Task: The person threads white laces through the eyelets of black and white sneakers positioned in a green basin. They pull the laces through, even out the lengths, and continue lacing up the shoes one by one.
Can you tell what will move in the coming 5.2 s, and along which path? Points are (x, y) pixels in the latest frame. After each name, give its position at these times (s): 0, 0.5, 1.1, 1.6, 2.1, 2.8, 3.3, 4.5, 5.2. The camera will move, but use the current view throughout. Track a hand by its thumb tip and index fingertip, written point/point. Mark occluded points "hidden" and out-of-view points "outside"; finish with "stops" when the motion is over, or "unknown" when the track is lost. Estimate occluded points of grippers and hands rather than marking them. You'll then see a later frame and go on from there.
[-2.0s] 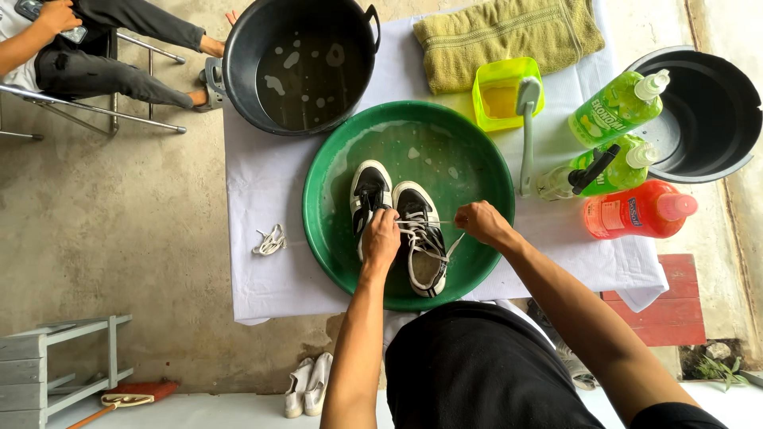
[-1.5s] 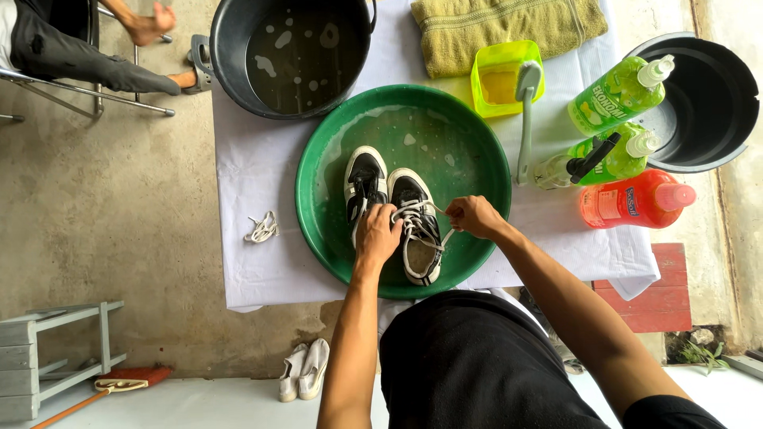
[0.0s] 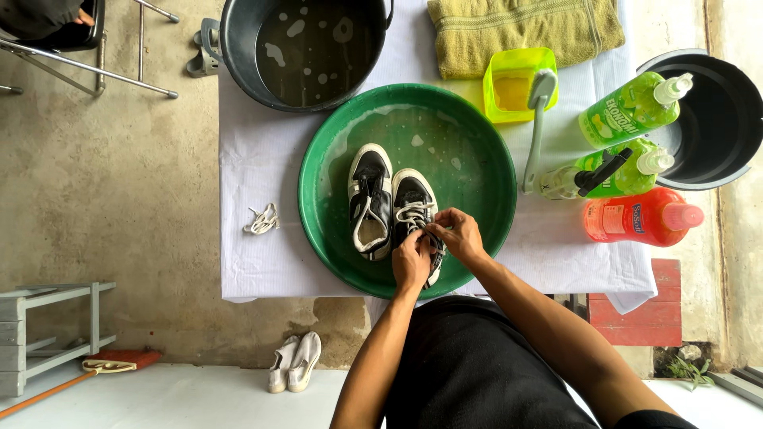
white shoelace: (415, 217) (416, 218) (415, 220) (412, 223) (414, 233) (413, 227) (413, 217) (414, 222) (418, 225)
left hand: (428, 237)/(430, 232) (428, 237)/(428, 230) (425, 239)/(424, 241) (415, 268)/(412, 274) (395, 304)/(390, 309) (399, 268)/(396, 264) (413, 241)/(414, 243) (405, 239)/(398, 244) (410, 245)/(402, 245)
right hand: (431, 226)/(437, 222) (433, 225)/(440, 215) (434, 227)/(439, 216) (424, 217)/(437, 199) (431, 213)/(431, 199) (435, 225)/(430, 216) (424, 240)/(423, 219) (435, 234)/(435, 219) (443, 236)/(438, 218)

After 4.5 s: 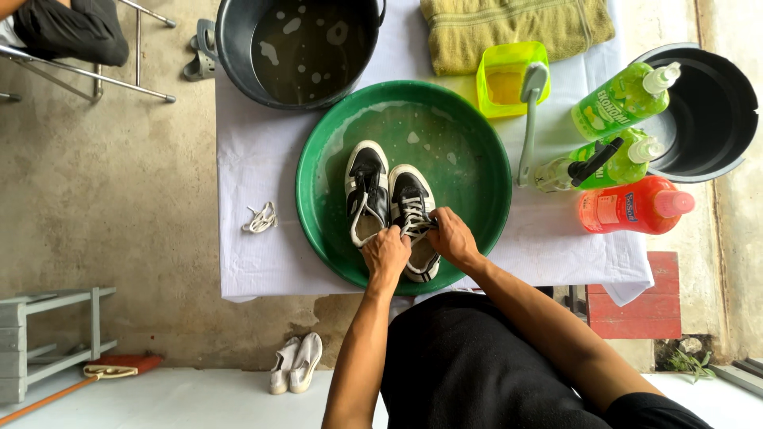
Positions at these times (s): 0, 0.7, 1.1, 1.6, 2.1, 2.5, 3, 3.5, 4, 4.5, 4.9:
black and white sneaker: (414, 220) (419, 224) (431, 225) (436, 226) (422, 228) (390, 208) (340, 252) (239, 212) (281, 211) (280, 221) (280, 221)
white shoelace: (260, 218) (260, 218) (260, 218) (260, 218) (260, 218) (260, 218) (260, 218) (277, 250) (251, 257) (310, 239) (365, 231)
white shoelace: (412, 217) (417, 219) (427, 203) (432, 202) (414, 204) (380, 188) (313, 222) (218, 190) (277, 206) (275, 216) (275, 216)
left hand: (403, 235)/(397, 240) (409, 240)/(401, 241) (415, 208)/(402, 213) (443, 242)/(425, 224) (425, 243)/(408, 224) (393, 247)/(382, 227) (305, 240)/(296, 229) (291, 259)/(283, 250) (266, 259)/(263, 260) (321, 244)/(319, 241) (377, 238)/(377, 233)
right hand: (434, 229)/(433, 214) (441, 230)/(436, 213) (452, 199)/(448, 199) (449, 197)/(450, 195) (422, 256)/(416, 228) (387, 256)/(396, 232) (347, 253)/(372, 232) (258, 228)/(267, 210) (291, 265)/(295, 252) (336, 256)/(334, 242) (382, 241)/(378, 222)

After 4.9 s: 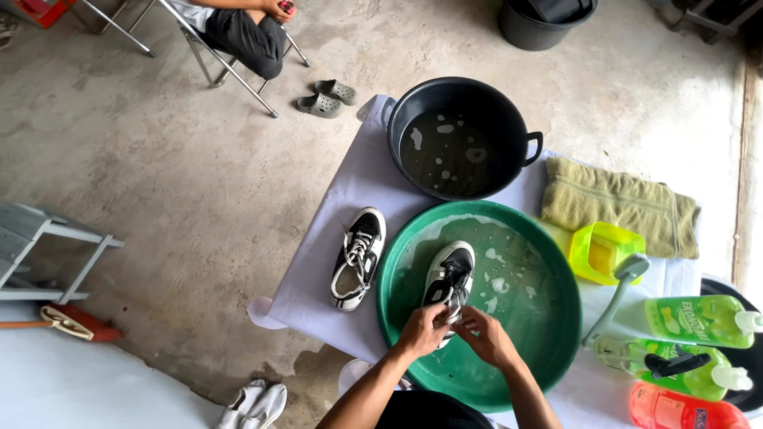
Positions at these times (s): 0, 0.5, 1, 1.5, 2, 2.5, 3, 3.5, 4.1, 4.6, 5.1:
white shoelace: (453, 312) (507, 333) (507, 326) (540, 339) (538, 351) (497, 322) (525, 365) (534, 363) (544, 342) (540, 348) (546, 333)
left hand: (452, 322)/(452, 316) (484, 335)/(485, 338) (443, 300)/(448, 302) (520, 331)/(515, 325) (511, 330)/(508, 329) (438, 276)/(444, 282) (544, 344)/(537, 311) (545, 335)/(538, 335) (531, 334)/(522, 331) (545, 344)/(530, 339) (542, 327)/(536, 329)
right hand: (455, 327)/(456, 306) (519, 336)/(517, 330) (546, 341)/(541, 339) (517, 347)/(517, 325) (525, 357)/(520, 355) (527, 343)/(524, 343) (530, 344)/(523, 338) (545, 341)/(540, 340) (543, 333)/(540, 331) (544, 341)/(542, 339) (534, 329)/(529, 331)

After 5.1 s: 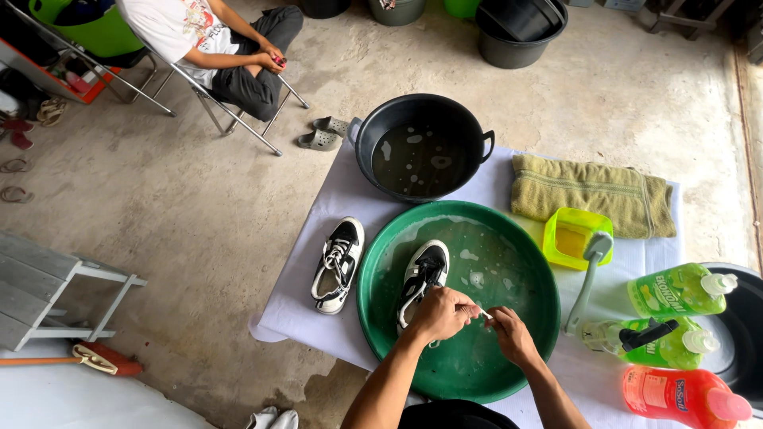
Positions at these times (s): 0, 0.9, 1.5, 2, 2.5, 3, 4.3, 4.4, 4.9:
white shoelace: (485, 315) (454, 302) (422, 290) (417, 270) (393, 255) (380, 249) (387, 255) stops
left hand: (478, 307)/(474, 311) (427, 291)/(426, 295) (394, 270)/(391, 273) (383, 250)/(390, 231) (323, 220)/(333, 198) (322, 223)/(322, 214) (353, 272)/(355, 266) (335, 267)/(335, 263) (365, 298)/(363, 289)
right hand: (492, 321)/(488, 323) (511, 318)/(507, 320) (502, 319)/(503, 322) (515, 306)/(515, 305) (511, 302)/(513, 297) (474, 301)/(468, 299) (449, 274)/(454, 264) (448, 272)/(452, 261) (445, 272)/(446, 265)

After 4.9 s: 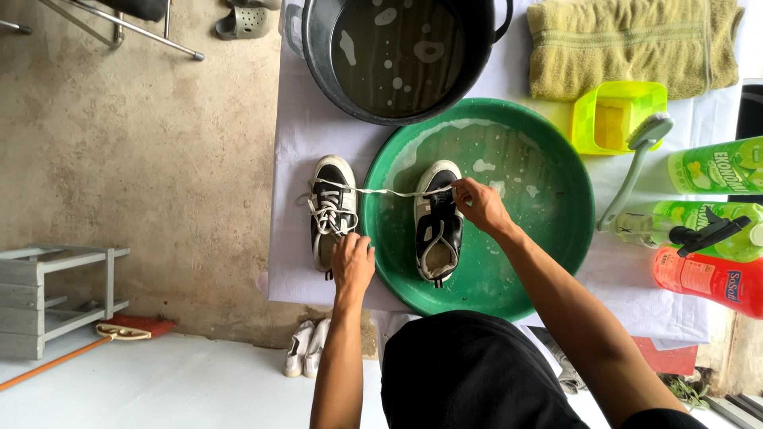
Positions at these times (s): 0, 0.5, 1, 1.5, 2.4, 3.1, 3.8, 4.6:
left hand: (373, 247)/(368, 239) (353, 240)/(355, 239) (310, 205)/(298, 197) (325, 179)/(329, 179) (447, 209)/(449, 202) (450, 209)/(448, 203) (453, 205)/(451, 200) (460, 206)/(460, 198)
right hand: (456, 196)/(456, 186) (459, 198)/(454, 188) (460, 201)/(455, 191) (461, 196)/(458, 184) (457, 196)/(451, 183) (460, 203)/(462, 180) (463, 205)/(466, 182) (470, 195)/(481, 176)

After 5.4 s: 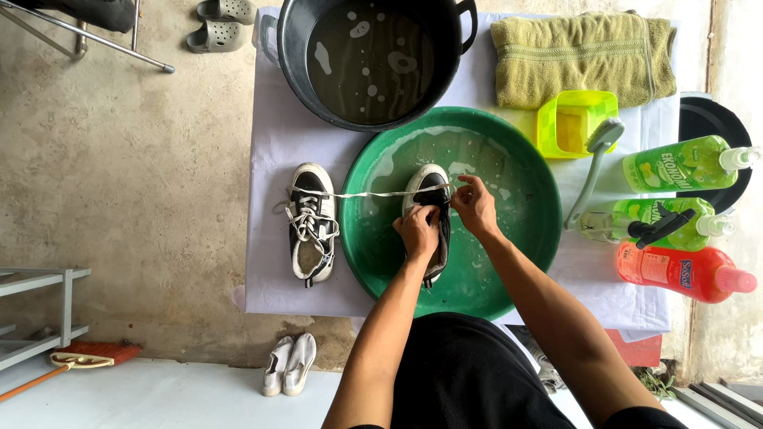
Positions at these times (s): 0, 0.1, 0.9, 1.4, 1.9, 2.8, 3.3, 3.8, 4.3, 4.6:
white shoelace: (370, 194) (370, 194) (366, 199) (377, 191) (382, 187) (378, 188) (373, 199) (391, 192) (394, 194) (381, 203)
left hand: (437, 211)/(436, 210) (437, 211)/(436, 208) (439, 217)/(438, 216) (443, 279)/(441, 284) (458, 286)/(455, 284) (329, 210)/(327, 208) (360, 226)/(355, 225) (393, 213)/(387, 212) (402, 212)/(396, 213) (358, 202)/(356, 205)
right hand: (453, 195)/(461, 179) (453, 194)/(461, 179) (441, 212)/(456, 191) (443, 204)/(456, 182) (440, 201)/(452, 183) (433, 245)/(425, 232) (421, 249)/(417, 240) (435, 223)/(438, 216) (414, 224)/(412, 212) (416, 225)/(418, 222)

